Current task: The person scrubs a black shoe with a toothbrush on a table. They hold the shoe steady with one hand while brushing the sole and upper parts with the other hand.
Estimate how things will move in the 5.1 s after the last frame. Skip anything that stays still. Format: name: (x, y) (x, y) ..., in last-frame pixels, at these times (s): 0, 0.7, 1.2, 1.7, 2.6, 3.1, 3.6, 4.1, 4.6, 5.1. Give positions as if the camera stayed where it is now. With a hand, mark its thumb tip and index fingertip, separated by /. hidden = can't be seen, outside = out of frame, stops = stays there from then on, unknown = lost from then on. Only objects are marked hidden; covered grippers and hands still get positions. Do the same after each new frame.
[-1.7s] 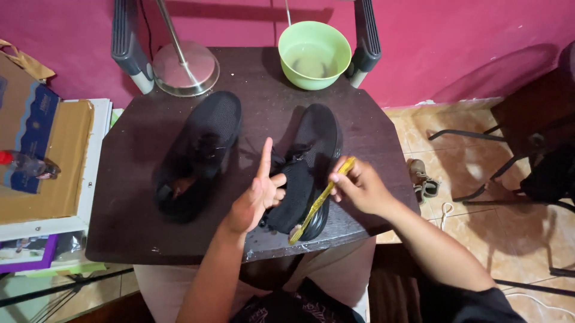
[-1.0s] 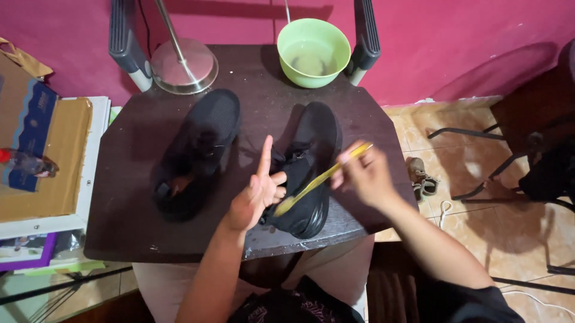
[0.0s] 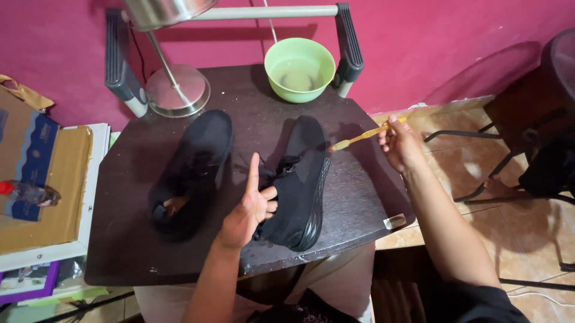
black lace-up shoe: (298, 184) (303, 184) (309, 185) (313, 184) (316, 185) (317, 179) (322, 181) (319, 180) (342, 188) (344, 189)
yellow toothbrush: (367, 135) (346, 157) (354, 133) (342, 127) (343, 135) (350, 129) (367, 127) (370, 131) (365, 169) (381, 150)
left hand: (247, 198)/(254, 155) (268, 207)/(255, 156) (306, 222)/(278, 163) (322, 223)/(296, 165) (344, 255)/(325, 199) (313, 233)/(325, 235) (335, 240)/(344, 228) (331, 234)/(343, 217) (358, 253)/(367, 240) (357, 256)/(369, 242)
right hand: (391, 116)/(385, 124) (362, 131)/(363, 139) (376, 118)/(370, 136) (365, 119)/(365, 124) (364, 125)/(360, 131) (377, 122)/(370, 126) (392, 117)/(389, 126) (394, 120)/(391, 127) (382, 131)/(386, 151) (405, 117)/(402, 138)

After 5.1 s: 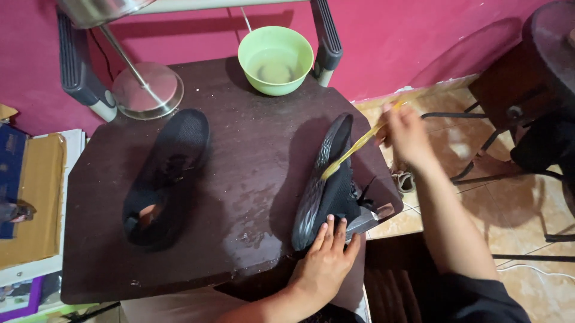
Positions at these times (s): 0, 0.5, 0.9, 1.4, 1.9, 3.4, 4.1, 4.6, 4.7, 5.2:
black lace-up shoe: (328, 183) (331, 186) (329, 184) (304, 173) (297, 173) stops
yellow toothbrush: (362, 141) (338, 173) (354, 132) (381, 100) (346, 132) (327, 153) (334, 152) (347, 137) (341, 147) (332, 138)
left hand: (345, 251)/(357, 235) (345, 252)/(355, 238) (339, 253)/(353, 235) (325, 230)/(341, 208) (314, 191)/(286, 146) (310, 192)/(293, 184) (310, 191)/(292, 186) (310, 190)/(292, 185) (303, 189)/(293, 186) (290, 194)/(293, 175)
right hand: (385, 104)/(383, 126) (340, 138)/(352, 154) (381, 104)/(374, 124) (406, 111)/(409, 117) (366, 134)/(361, 130) (346, 162)/(336, 163) (349, 155)/(339, 154) (362, 144)/(353, 139) (360, 154)/(348, 153) (349, 148)/(338, 140)

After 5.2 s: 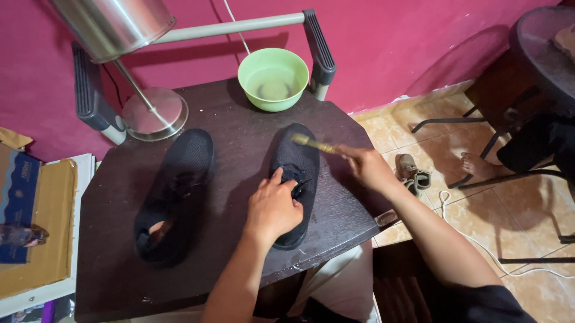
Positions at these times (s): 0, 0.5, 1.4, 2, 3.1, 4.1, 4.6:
black lace-up shoe: (295, 185) (294, 187) (293, 189) (292, 186) (281, 205) stops
yellow toothbrush: (331, 149) (352, 129) (331, 150) (341, 134) (310, 176) (324, 162) (336, 168)
left hand: (293, 204)/(294, 186) (283, 207)/(288, 182) (276, 190)/(281, 176) (273, 191)/(272, 157) (256, 207)/(269, 197) (267, 216)/(274, 202) (266, 215)/(270, 203)
right hand: (348, 158)/(337, 150) (369, 143)/(360, 130) (346, 164)/(338, 155) (357, 152)/(346, 138) (331, 189)/(323, 183) (342, 183)/(344, 182) (356, 183)/(362, 189)

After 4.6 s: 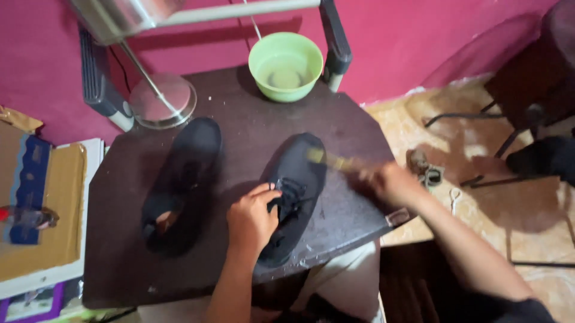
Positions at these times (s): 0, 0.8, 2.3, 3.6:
yellow toothbrush: (348, 165) (351, 159) (353, 157) (315, 186)
right hand: (368, 181)/(373, 187) (370, 169)/(359, 162) (369, 167)/(359, 163) (330, 197)/(319, 193)

